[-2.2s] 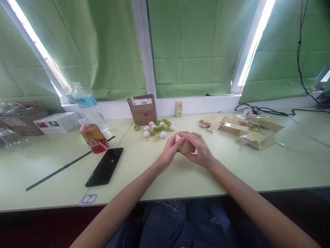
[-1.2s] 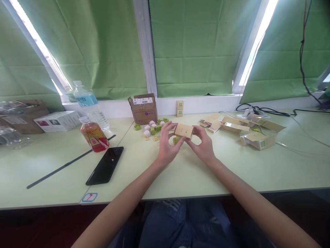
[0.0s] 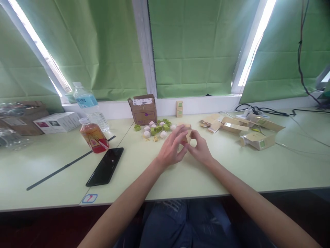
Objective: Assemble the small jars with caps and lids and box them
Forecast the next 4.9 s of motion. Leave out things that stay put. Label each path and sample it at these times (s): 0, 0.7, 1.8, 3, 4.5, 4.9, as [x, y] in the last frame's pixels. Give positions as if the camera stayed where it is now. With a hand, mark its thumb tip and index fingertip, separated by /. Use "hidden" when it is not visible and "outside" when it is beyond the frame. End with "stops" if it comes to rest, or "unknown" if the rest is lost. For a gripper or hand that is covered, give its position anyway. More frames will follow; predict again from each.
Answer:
small tan cardboard box: [187, 135] [190, 139] [185, 139] [180, 144] stops
green plastic cap: [176, 142] [176, 143] [178, 135] hidden hidden hidden
left hand: [188, 146]/[189, 133] [180, 152]/[180, 134] [185, 141]/[177, 129] [183, 142]/[181, 141] [181, 141]/[182, 141] [181, 144]/[181, 145]
right hand: [184, 142]/[187, 135] [188, 140]/[191, 131] [182, 149]/[183, 135] [182, 151]/[183, 134] [183, 145]/[181, 139] [184, 145]/[178, 141]

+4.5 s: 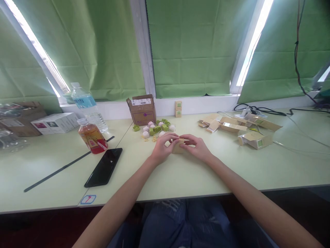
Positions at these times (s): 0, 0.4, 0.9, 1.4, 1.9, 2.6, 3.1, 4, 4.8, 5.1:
small tan cardboard box: [179, 146] [179, 144] [181, 141] [190, 120] [184, 114] stops
round white lid: [162, 134] [162, 134] [162, 134] [162, 134] [162, 134] [162, 134] [161, 135] [181, 138] [178, 142] [178, 143]
small clear jar: [162, 137] [162, 137] [162, 137] [162, 137] [162, 137] [162, 137] [161, 137] [179, 141] [178, 145] [178, 145]
left hand: [179, 141]/[180, 141] [180, 144]/[180, 145] [179, 142]/[181, 137] [181, 152]/[184, 141] [185, 157]/[185, 152] [180, 152]/[184, 145] [159, 141]/[156, 130] [167, 140]/[168, 134] [152, 137]/[152, 130] [157, 136]/[159, 132]
right hand: [181, 145]/[179, 139] [182, 145]/[177, 141] [183, 143]/[179, 134] [193, 121]/[191, 116] [187, 114]/[186, 110] [184, 123]/[185, 122] [186, 138]/[187, 134] [178, 141]/[178, 137] [180, 139]/[180, 141] [181, 139]/[181, 141]

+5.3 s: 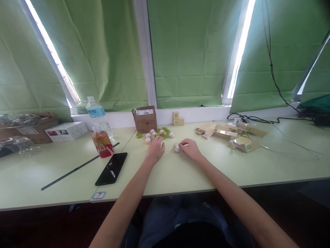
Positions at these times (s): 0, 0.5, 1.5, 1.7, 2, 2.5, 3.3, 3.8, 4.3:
green plastic cap: hidden hidden hidden hidden hidden [155, 140] [170, 145] [169, 150] [169, 150]
round white lid: [177, 148] [177, 148] [178, 146] [179, 145] [179, 145] [179, 145] [187, 139] [183, 142] hidden
left hand: [163, 143]/[165, 140] [157, 143]/[157, 134] [157, 143]/[156, 136] [157, 143]/[156, 136] [157, 142]/[156, 134] [155, 143]/[156, 140] [174, 150]/[172, 141] [167, 143]/[165, 139] [152, 146]/[154, 144]
right hand: [180, 144]/[180, 146] [179, 143]/[179, 146] [178, 150]/[177, 145] [178, 149]/[179, 144] [178, 149]/[179, 144] [177, 148]/[177, 144] [189, 132]/[187, 136] [180, 138]/[180, 138] [178, 144]/[176, 145]

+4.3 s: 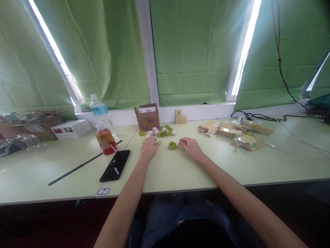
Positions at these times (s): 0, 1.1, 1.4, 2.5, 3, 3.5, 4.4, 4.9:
left hand: [155, 144]/[156, 141] [173, 141]/[172, 141] [175, 142]/[173, 142] [175, 143]/[176, 141] [175, 144]/[175, 149] [174, 145]/[176, 145] [177, 154]/[178, 149] [179, 155]/[179, 148]
right hand: [180, 142]/[179, 143] [176, 146]/[171, 145] [175, 146]/[170, 142] [176, 143]/[173, 142] [176, 141]/[175, 142] [176, 144]/[172, 143] [178, 150]/[179, 153] [177, 150]/[176, 154]

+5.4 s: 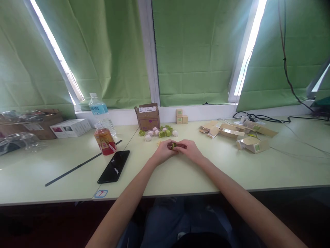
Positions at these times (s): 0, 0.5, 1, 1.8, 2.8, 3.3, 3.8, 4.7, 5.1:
green plastic cap: [173, 146] [177, 144] [179, 145] [178, 142] [179, 141] [179, 144] [180, 143] [175, 151] [173, 151]
left hand: [179, 153]/[178, 146] [181, 151]/[180, 141] [145, 143]/[131, 136] [176, 145]/[177, 146] [174, 146]/[172, 148] [176, 146]/[173, 148] [147, 140]/[133, 137] [172, 165]/[168, 148] [174, 162]/[172, 150]
right hand: [175, 148]/[174, 148] [175, 148]/[175, 140] [175, 148]/[177, 143] [177, 145]/[177, 137] [175, 146]/[176, 136] [174, 149]/[175, 141] [175, 146]/[177, 139] [170, 158]/[170, 141] [169, 158]/[169, 146]

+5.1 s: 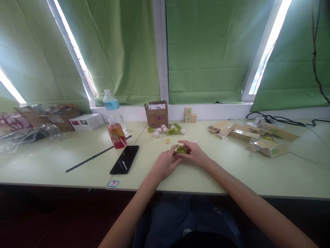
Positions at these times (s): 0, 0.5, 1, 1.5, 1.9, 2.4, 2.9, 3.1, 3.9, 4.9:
green plastic cap: [181, 149] [183, 149] [184, 148] [183, 149] [181, 152] [176, 155] [183, 158] stops
left hand: [182, 159]/[180, 147] [149, 148]/[134, 144] [163, 150]/[156, 140] [178, 162]/[174, 148] [186, 162]/[181, 150] [179, 161]/[176, 148] [187, 163]/[183, 155] [187, 164]/[184, 153] [187, 163]/[184, 154] [187, 165]/[185, 150]
right hand: [177, 155]/[177, 144] [178, 154]/[179, 144] [179, 153]/[180, 140] [178, 154]/[180, 139] [178, 158]/[177, 141] [194, 135]/[193, 137] [191, 141]/[194, 139] [192, 143]/[194, 143] [191, 146]/[192, 141] [188, 140]/[192, 138]

